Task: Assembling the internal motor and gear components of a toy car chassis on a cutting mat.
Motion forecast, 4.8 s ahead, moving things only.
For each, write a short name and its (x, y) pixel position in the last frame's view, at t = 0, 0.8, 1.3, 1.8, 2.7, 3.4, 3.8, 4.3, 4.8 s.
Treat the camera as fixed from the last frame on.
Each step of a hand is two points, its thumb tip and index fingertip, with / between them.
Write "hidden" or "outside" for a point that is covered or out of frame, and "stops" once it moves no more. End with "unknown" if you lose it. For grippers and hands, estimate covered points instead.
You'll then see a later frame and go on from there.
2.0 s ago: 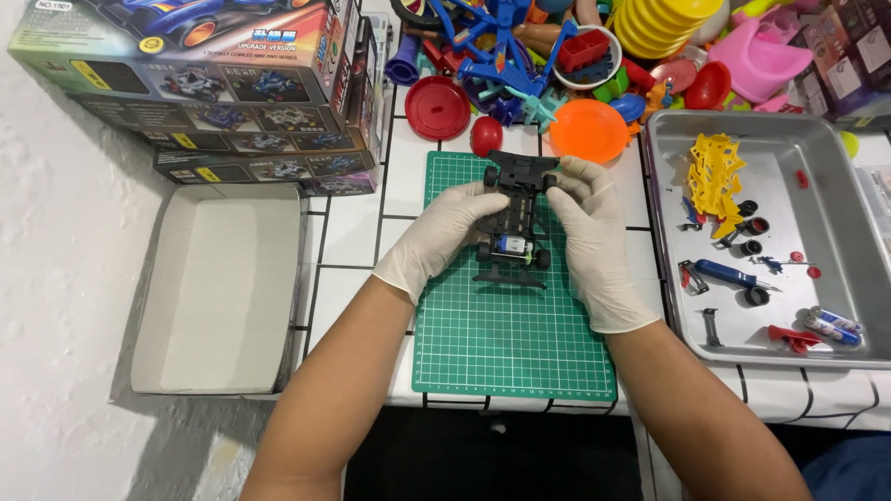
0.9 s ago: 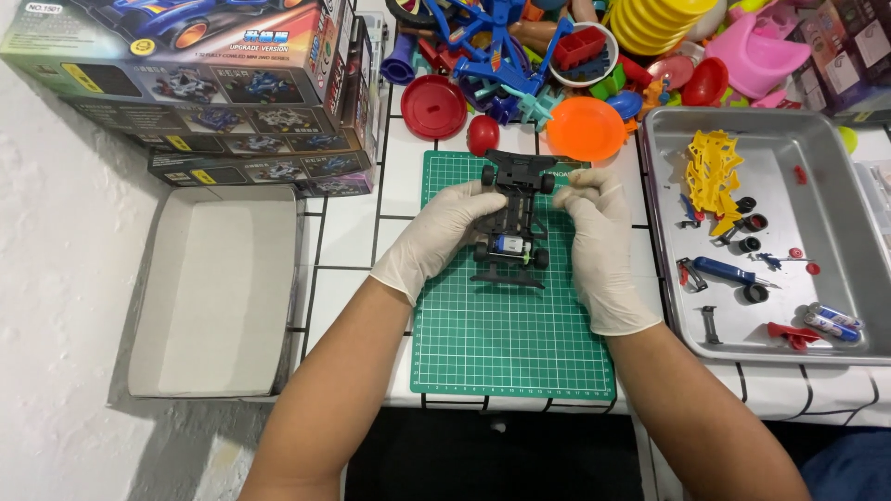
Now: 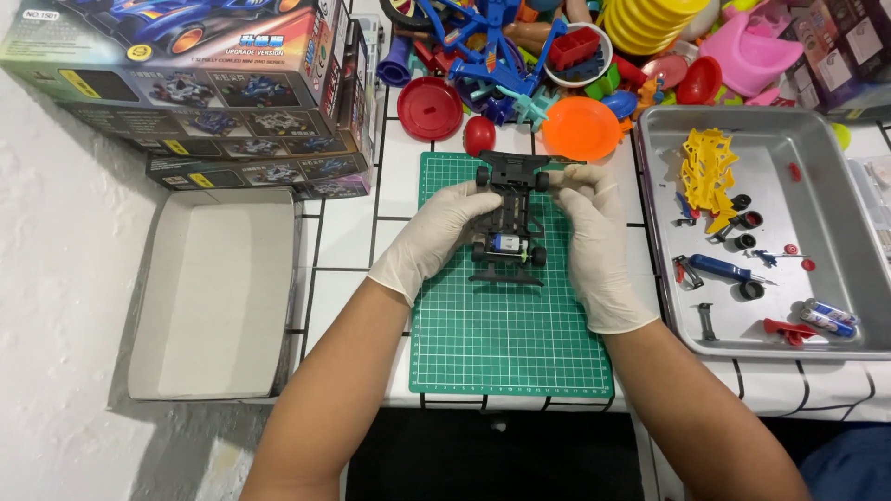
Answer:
left hand: (514, 198)/(512, 193) (512, 199)/(510, 194) (517, 197)/(514, 196) (520, 200)/(516, 197) (520, 210)/(515, 210) (507, 186)/(508, 185) (496, 191)/(504, 179) (496, 194)/(505, 187) (500, 197)/(508, 190)
right hand: (557, 194)/(567, 169) (571, 202)/(577, 183) (548, 181)/(569, 174) (544, 189)/(568, 173) (527, 202)/(525, 175) (540, 175)/(523, 145) (555, 180)/(561, 151) (547, 190)/(550, 172) (550, 184)/(549, 171)

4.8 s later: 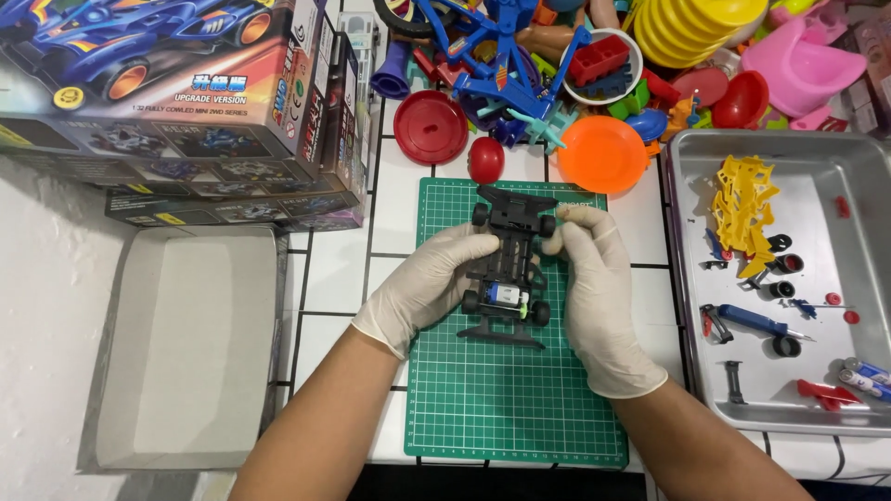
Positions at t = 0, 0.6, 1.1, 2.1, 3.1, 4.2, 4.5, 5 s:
left hand: (506, 245)/(516, 232) (510, 248)/(518, 231) (509, 244)/(519, 227) (479, 206)/(522, 218) (488, 210)/(514, 219) (502, 238)/(515, 212) stops
right hand: (564, 229)/(563, 213) (546, 228)/(566, 207) (542, 225)/(553, 206) (537, 231)/(548, 207) (538, 229)/(552, 201) (545, 219)/(554, 189) (554, 215)/(561, 187) (573, 228)/(578, 203)

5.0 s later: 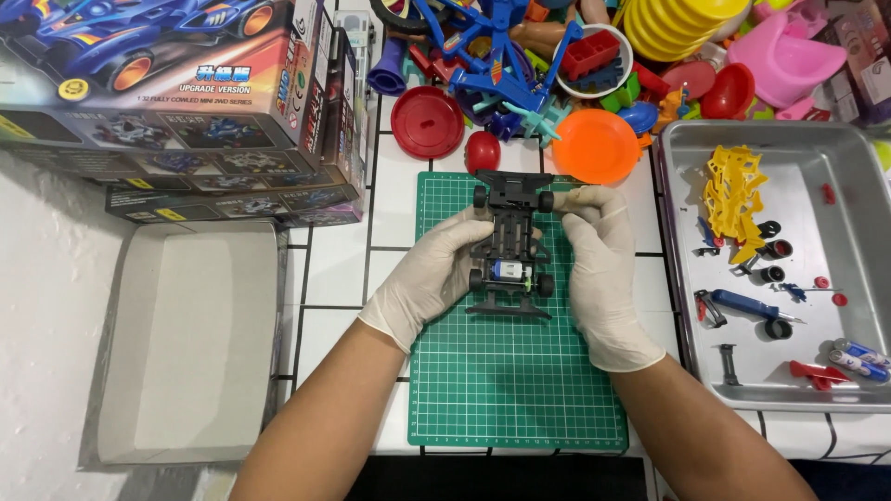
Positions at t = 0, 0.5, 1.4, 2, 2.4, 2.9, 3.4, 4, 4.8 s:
black toy car chassis: (511, 242) (510, 242) (506, 234) (504, 231) (507, 229) (506, 230) (497, 227) (512, 237) (509, 233)
blue and white AA battery: (866, 352) (866, 352) (866, 352) (866, 352) (866, 352) (856, 348) (848, 345) (848, 321) (550, 189)
left hand: (498, 231)/(508, 202) (499, 231)/(511, 202) (494, 224)/(503, 202) (497, 222)/(508, 202) (494, 219)/(507, 199) (489, 218)/(522, 210) (478, 213)/(493, 202) (492, 219)/(530, 218) (491, 215)/(524, 214)
right hand: (568, 221)/(572, 196) (566, 220)/(568, 196) (559, 243)/(524, 228) (590, 205)/(576, 222) (569, 190)/(578, 220) (831, 274)/(799, 279) (872, 348)/(840, 340) (860, 324)/(853, 322) (563, 200)/(559, 179)

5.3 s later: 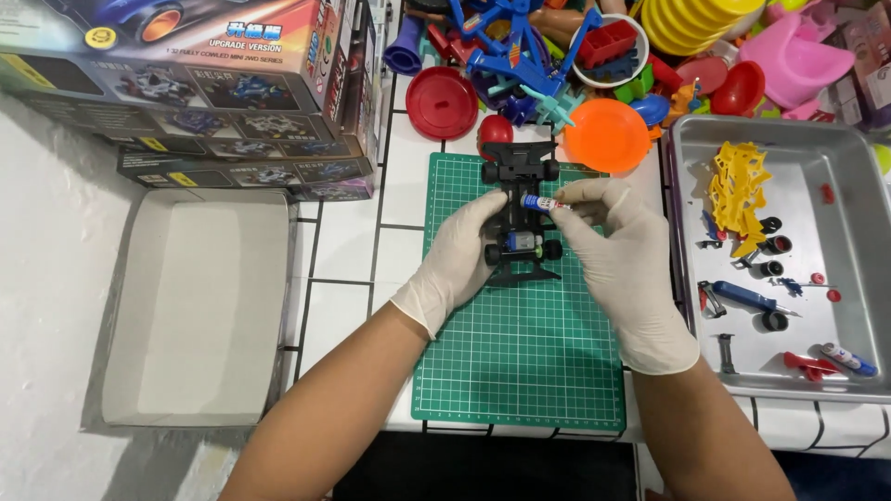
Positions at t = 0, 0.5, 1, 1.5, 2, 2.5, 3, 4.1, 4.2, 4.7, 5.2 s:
black toy car chassis: (521, 213) (522, 213) (523, 215) (523, 218) (523, 220) (526, 226) (528, 228) (526, 222) (525, 220) (520, 221) (532, 236)
blue and white AA battery: (544, 203) (579, 182) (562, 190) (527, 207) (525, 212) (525, 219) (527, 221) (527, 218) (526, 218) (526, 218) (531, 224)
left hand: (510, 196)/(524, 189) (513, 193)/(524, 193) (513, 197)/(524, 193) (517, 200)/(531, 204) (524, 200)/(534, 203) (524, 203)/(535, 200) (526, 203)/(533, 198) (521, 196)/(537, 203) (520, 196)/(535, 205) (520, 201)/(536, 210) (522, 212)/(537, 211)
right hand: (554, 213)/(561, 196) (585, 198)/(559, 166) (546, 197)/(576, 157) (515, 220)/(528, 182) (527, 215)/(522, 181) (531, 212)/(523, 186) (536, 218)/(525, 190) (540, 227)/(532, 185) (540, 228)/(530, 183) (544, 229)/(530, 189) (539, 221)/(534, 189)

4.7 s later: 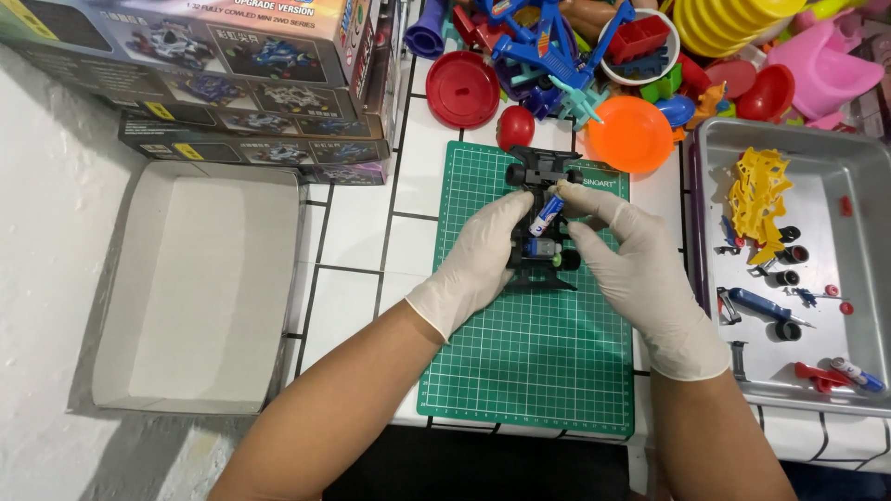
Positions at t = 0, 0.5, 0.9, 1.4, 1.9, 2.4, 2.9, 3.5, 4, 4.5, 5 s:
black toy car chassis: (542, 217) (549, 233) (551, 244) (551, 251) (552, 251) (541, 237) (541, 236) (540, 236) (543, 244) (544, 248) (544, 237)
blue and white AA battery: (547, 214) (552, 221) (548, 231) (547, 241) (550, 240) (549, 229) (541, 226) (539, 227) (541, 235) (541, 240) (547, 228)
left hand: (544, 196)/(558, 207) (542, 208)/(555, 208) (540, 215)/(549, 215) (549, 231)/(557, 224) (548, 230)/(557, 228) (531, 210)/(542, 215) (533, 208)/(542, 214) (535, 208)/(545, 212) (541, 212)/(549, 215) (547, 223)/(554, 227) (554, 204)/(554, 210)
right hand: (565, 226)/(554, 184) (560, 218)/(557, 184) (558, 219)/(554, 200) (548, 224)/(543, 209) (562, 225)/(548, 211) (572, 224)/(563, 205) (569, 231)/(544, 193) (560, 228)/(540, 192) (553, 227)/(541, 205) (563, 234)/(539, 212) (540, 235)/(549, 195)

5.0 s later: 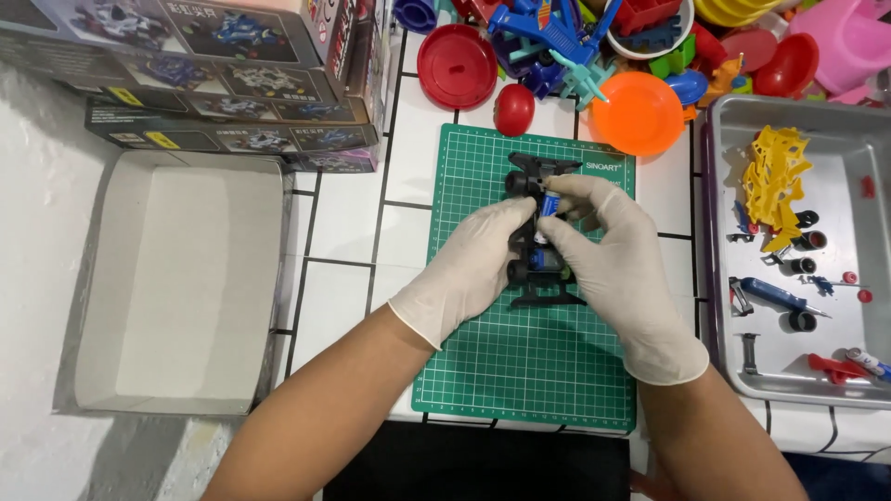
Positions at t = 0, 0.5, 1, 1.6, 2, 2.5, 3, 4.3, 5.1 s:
black toy car chassis: (543, 228) (541, 216) (531, 209) (533, 211) (534, 210) (533, 207) (538, 207) (547, 199) (549, 209)
blue and white AA battery: (546, 218) (557, 217) (536, 205) (535, 198) (534, 198) (532, 195) (537, 194) stops
left hand: (553, 193)/(553, 199) (525, 189)/(537, 183) (517, 181)/(537, 186) (531, 177)/(548, 186) (538, 185)/(551, 179) (517, 191)/(526, 182) (546, 192)/(562, 174) (555, 201)/(551, 169) (565, 204)/(548, 176)
right hand: (539, 226)/(549, 183) (572, 212)/(569, 202) (548, 226)/(535, 199) (535, 227)/(544, 207) (526, 227)/(544, 204) (538, 216)/(544, 204) (535, 219)/(543, 217) (568, 184)/(571, 169) (551, 197)/(566, 158)

